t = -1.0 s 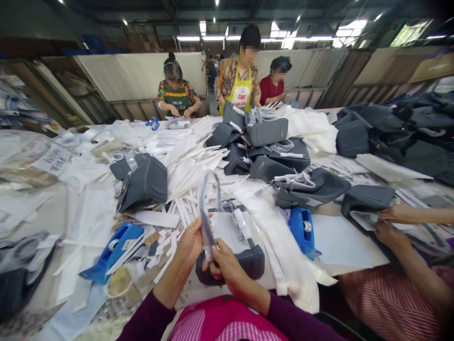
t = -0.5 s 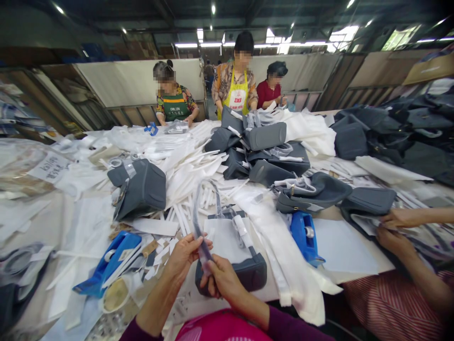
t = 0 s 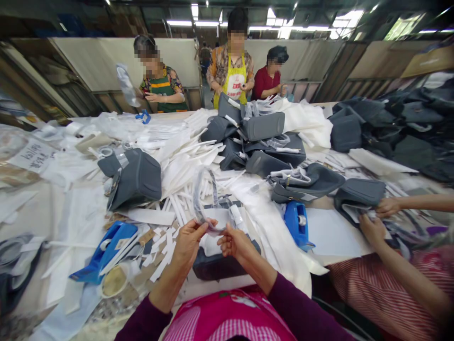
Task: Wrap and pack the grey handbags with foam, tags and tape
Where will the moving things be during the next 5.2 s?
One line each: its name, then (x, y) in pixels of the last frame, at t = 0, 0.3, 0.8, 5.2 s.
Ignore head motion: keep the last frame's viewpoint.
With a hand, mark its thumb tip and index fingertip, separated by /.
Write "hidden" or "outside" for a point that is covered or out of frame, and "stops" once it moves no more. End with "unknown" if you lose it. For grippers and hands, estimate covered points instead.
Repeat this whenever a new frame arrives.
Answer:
right hand: (224, 225)/(219, 237) (216, 227)/(216, 226) (221, 222)/(209, 219) unknown

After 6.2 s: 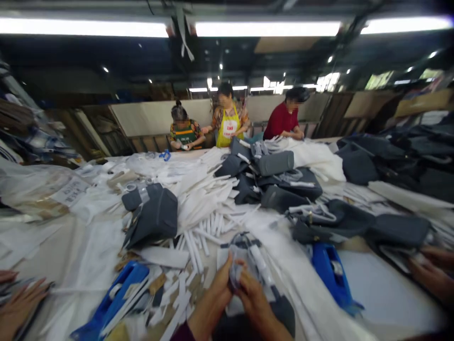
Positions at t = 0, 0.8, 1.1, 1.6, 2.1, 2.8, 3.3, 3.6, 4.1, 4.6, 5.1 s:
grey handbag with wrapped handles: (252, 294) (253, 288) (252, 284) (247, 284) (246, 285) (243, 285) (245, 292) (242, 287) (239, 292) (237, 298) (246, 307)
thin white foam sheet: (245, 270) (245, 270) (245, 270) (245, 270) (245, 270) (232, 274) (232, 281) (230, 278) (225, 285) (226, 286) (234, 291)
left hand: (232, 253)/(242, 268) (232, 251)/(241, 265) (238, 252)/(242, 261) (237, 246)/(242, 256) (238, 247)/(241, 256) (228, 278)/(221, 272) (234, 267)/(237, 268) unknown
right hand: (233, 284)/(232, 281) (238, 289)/(234, 286) (238, 286)/(239, 282) (236, 275)/(234, 273) (237, 271)/(240, 271) (233, 274)/(234, 273) (235, 289)/(234, 287) (230, 273)/(232, 271) (229, 278)/(229, 274) unknown

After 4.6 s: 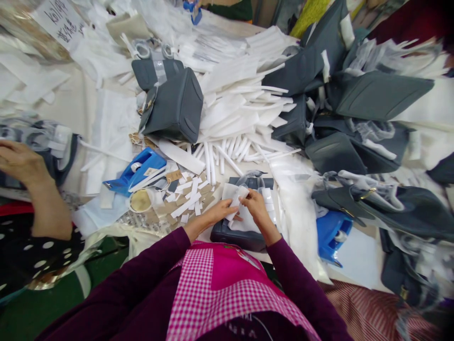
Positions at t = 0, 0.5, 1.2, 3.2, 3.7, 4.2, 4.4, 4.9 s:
grey handbag with wrapped handles: (245, 218) (248, 225) (248, 232) hidden (250, 233) (248, 234) (247, 235) (252, 226)
thin white foam sheet: (240, 208) (246, 215) (245, 222) hidden (245, 229) (243, 226) (242, 225) (251, 218)
small brown cardboard strip: hidden hidden hidden hidden hidden (171, 199) (186, 189) (262, 193)

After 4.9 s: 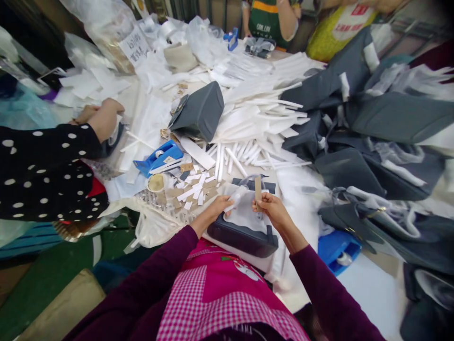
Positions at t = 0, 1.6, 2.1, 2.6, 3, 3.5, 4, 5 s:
grey handbag with wrapped handles: (245, 220) (241, 226) (243, 228) (246, 230) (244, 228) stops
small brown cardboard strip: (258, 189) hidden hidden hidden hidden (233, 195) (230, 196) hidden
right hand: (255, 202)/(259, 201) (235, 204)/(236, 206) unknown

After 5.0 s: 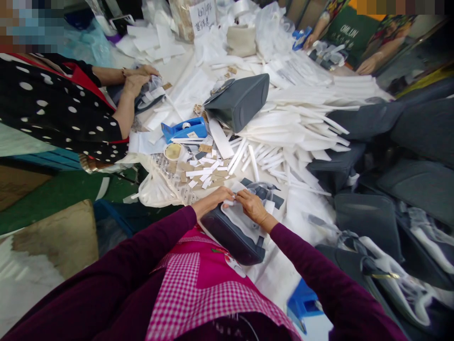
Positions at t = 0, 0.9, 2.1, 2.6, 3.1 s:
thin white foam sheet: (243, 214) (244, 207) (254, 212) stops
piece of clear tape: hidden hidden hidden (306, 331) (290, 324)
left hand: (232, 202)/(232, 200) (240, 202)/(237, 201) (242, 207)/(241, 199) stops
right hand: (242, 201)/(235, 201) (249, 216)/(240, 206) (322, 319)/(324, 318) (301, 334)/(295, 329) (290, 317)/(287, 322)

